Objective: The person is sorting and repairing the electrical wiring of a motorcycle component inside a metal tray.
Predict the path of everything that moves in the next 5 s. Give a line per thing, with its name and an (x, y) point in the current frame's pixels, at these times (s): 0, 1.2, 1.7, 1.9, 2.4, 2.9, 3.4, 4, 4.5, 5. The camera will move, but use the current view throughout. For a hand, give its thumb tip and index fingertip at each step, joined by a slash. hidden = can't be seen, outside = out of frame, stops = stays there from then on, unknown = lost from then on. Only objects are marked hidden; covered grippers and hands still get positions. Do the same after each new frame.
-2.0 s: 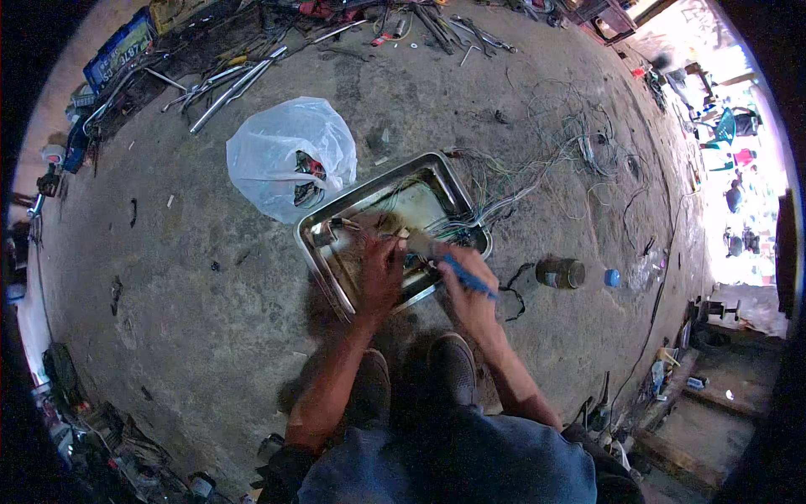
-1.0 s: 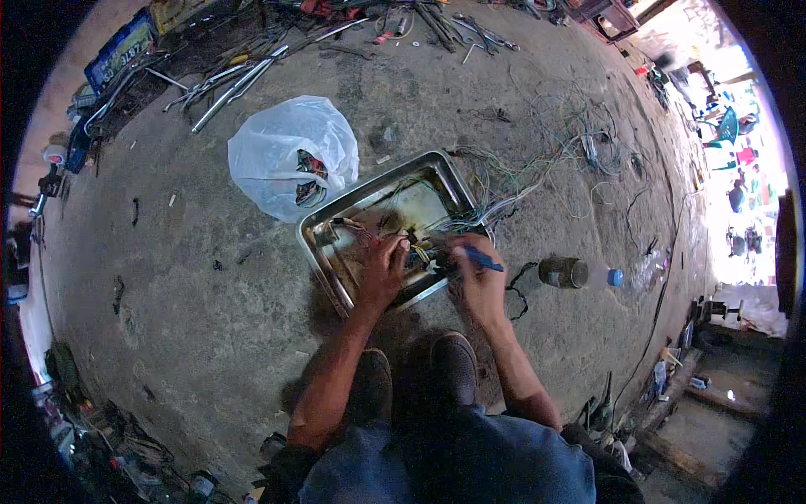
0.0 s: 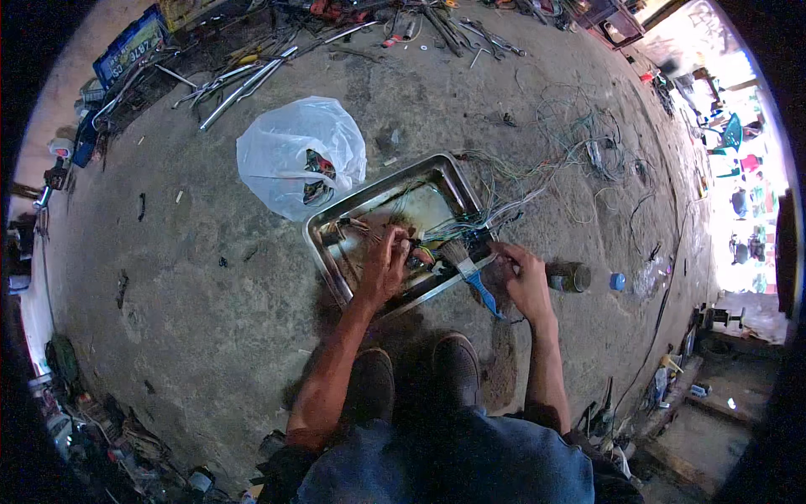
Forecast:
left hand: (406, 240)/(405, 237) (407, 246)/(402, 241) (404, 232)/(398, 228) (401, 231)/(390, 218) (417, 253)/(411, 247) (404, 240)/(399, 233) (396, 238)/(395, 235) (413, 252)/(415, 244) (419, 249)/(417, 240) (387, 221)/(389, 218)
right hand: (504, 265)/(496, 245) (426, 249)/(435, 224) (412, 259)/(415, 254) (412, 260)/(408, 249) (425, 266)/(429, 263) (440, 271)/(441, 263) (467, 259)/(462, 251) (490, 202)/(489, 206) (487, 202)/(488, 206) (458, 269)/(463, 261)

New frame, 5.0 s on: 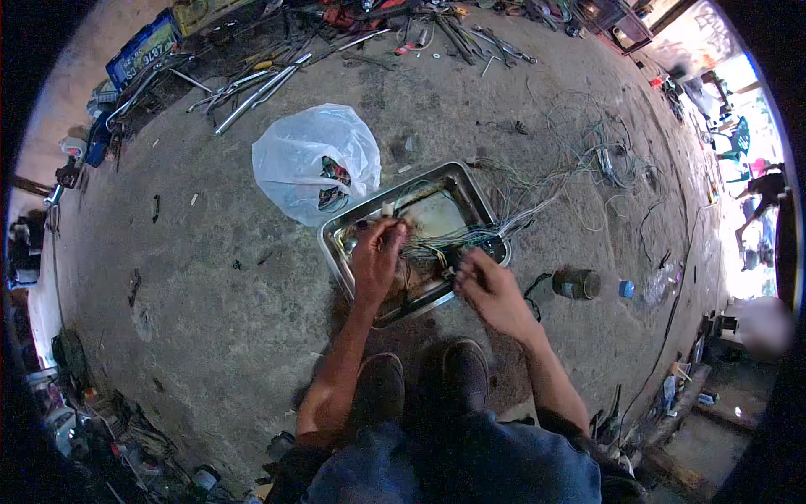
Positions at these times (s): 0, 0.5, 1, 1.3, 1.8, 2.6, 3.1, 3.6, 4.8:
blue-handled paintbrush: (480, 276) (480, 276) (503, 274) (514, 266) (510, 266) (459, 277) (449, 291) (448, 299) (464, 307)
left hand: (400, 228)/(402, 225) (423, 249)/(415, 237) (403, 280)/(402, 275) (402, 283)/(406, 268) (420, 283)/(422, 260) (424, 289)/(416, 261) (430, 281)/(416, 246) (424, 283)/(410, 246) (421, 268)/(433, 257)
right hand: (469, 276)/(474, 268) (542, 342)/(548, 322) (520, 287)/(522, 279) (533, 270)/(531, 263) (493, 265)/(497, 257) (432, 281)/(439, 270) (425, 302)/(430, 277) (426, 296)/(433, 273) (437, 298)/(440, 284)

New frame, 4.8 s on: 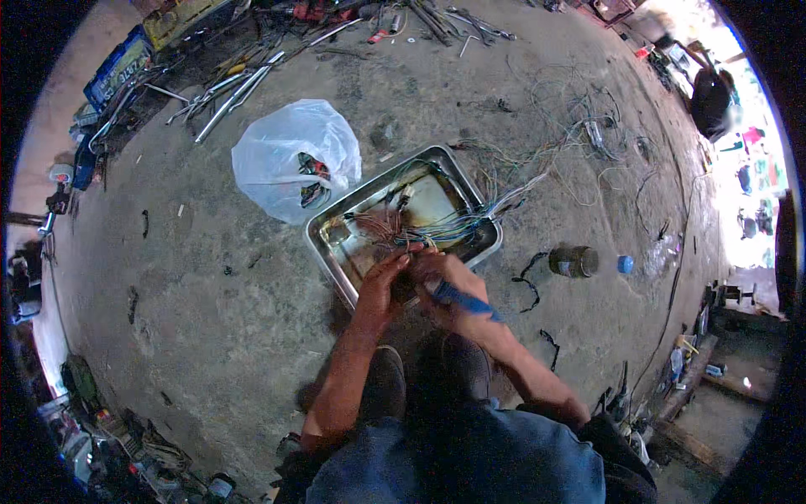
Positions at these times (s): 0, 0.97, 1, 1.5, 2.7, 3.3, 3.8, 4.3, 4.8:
blue-handled paintbrush: (451, 295) (456, 264) (445, 271) (447, 258) (475, 244) (474, 240) (469, 241) (449, 265) (485, 247)
left hand: (407, 258)/(419, 245) (389, 260)/(406, 248) (387, 261)/(405, 248) (382, 257)/(389, 240) (415, 268)/(422, 244) (434, 273)/(407, 242) (416, 262)/(394, 241) (427, 284)/(416, 266) (427, 280)/(419, 262)
right hand: (425, 287)/(426, 273) (437, 268)/(429, 249) (434, 272)/(425, 253) (430, 266)/(423, 247) (466, 246)/(470, 235) (444, 243)/(459, 231) (445, 248)/(455, 236) (431, 277)/(434, 264) (469, 248)/(471, 238)

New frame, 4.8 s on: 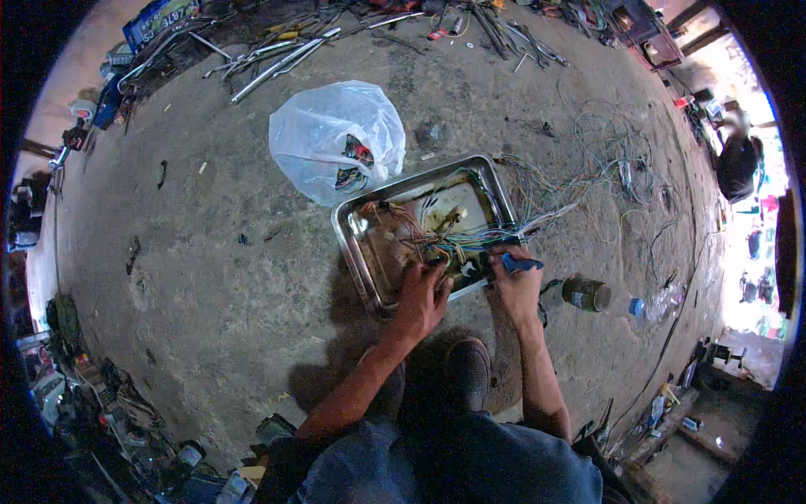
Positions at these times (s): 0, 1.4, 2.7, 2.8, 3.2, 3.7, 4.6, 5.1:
blue-handled paintbrush: (511, 263) (459, 256) (464, 268) (447, 280) (455, 268) (509, 266) (508, 257) (508, 257)
left hand: (447, 285)/(442, 266) (398, 272)/(404, 258) (387, 261)/(391, 250) (386, 258)/(391, 243) (384, 249)/(398, 242) (384, 239)/(395, 239) (386, 232)/(403, 231) (433, 254)/(432, 233)
right hand: (495, 262)/(499, 252) (432, 255)/(436, 240) (436, 267)/(446, 247) (428, 277)/(431, 263) (436, 269)/(441, 253) (512, 265)/(509, 254) (431, 259)/(432, 237) (443, 260)/(448, 246)

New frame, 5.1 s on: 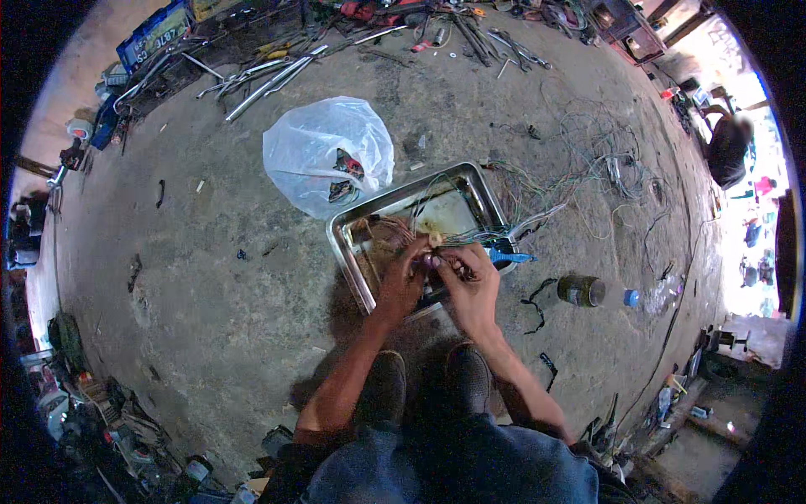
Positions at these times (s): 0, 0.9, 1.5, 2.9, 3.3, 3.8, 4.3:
blue-handled paintbrush: (496, 256) (496, 256) (496, 256) (496, 256) (491, 258) (497, 253) (433, 263)
left hand: (429, 261)/(427, 241) (450, 264)/(450, 256) (455, 265)/(458, 251) (374, 271)/(368, 268) (392, 291)/(392, 286) (394, 273)/(403, 279) (378, 260)/(414, 274)
right hand: (438, 265)/(443, 252) (481, 252)/(485, 240) (519, 219)/(526, 210) (521, 268)/(530, 269) (508, 253)/(513, 253) (503, 252)/(506, 246) (436, 272)/(434, 257)

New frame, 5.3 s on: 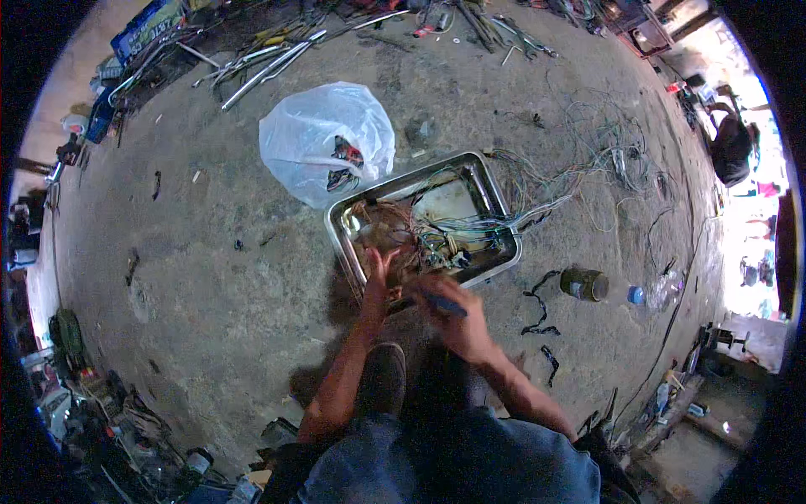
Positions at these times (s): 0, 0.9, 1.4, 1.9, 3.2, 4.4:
blue-handled paintbrush: (438, 302) (450, 290) (451, 261) (454, 241) (477, 244) (500, 256)
left hand: (369, 248)/(403, 252) (404, 273)/(409, 266) (403, 255)/(410, 263) (414, 255)/(414, 267) (400, 244)/(414, 253) (395, 254)/(382, 243)
right hand: (425, 298)/(421, 283) (439, 283)/(438, 267) (441, 259)/(446, 247) (456, 238)/(459, 225) (472, 242)/(474, 231) (493, 251)/(496, 239)

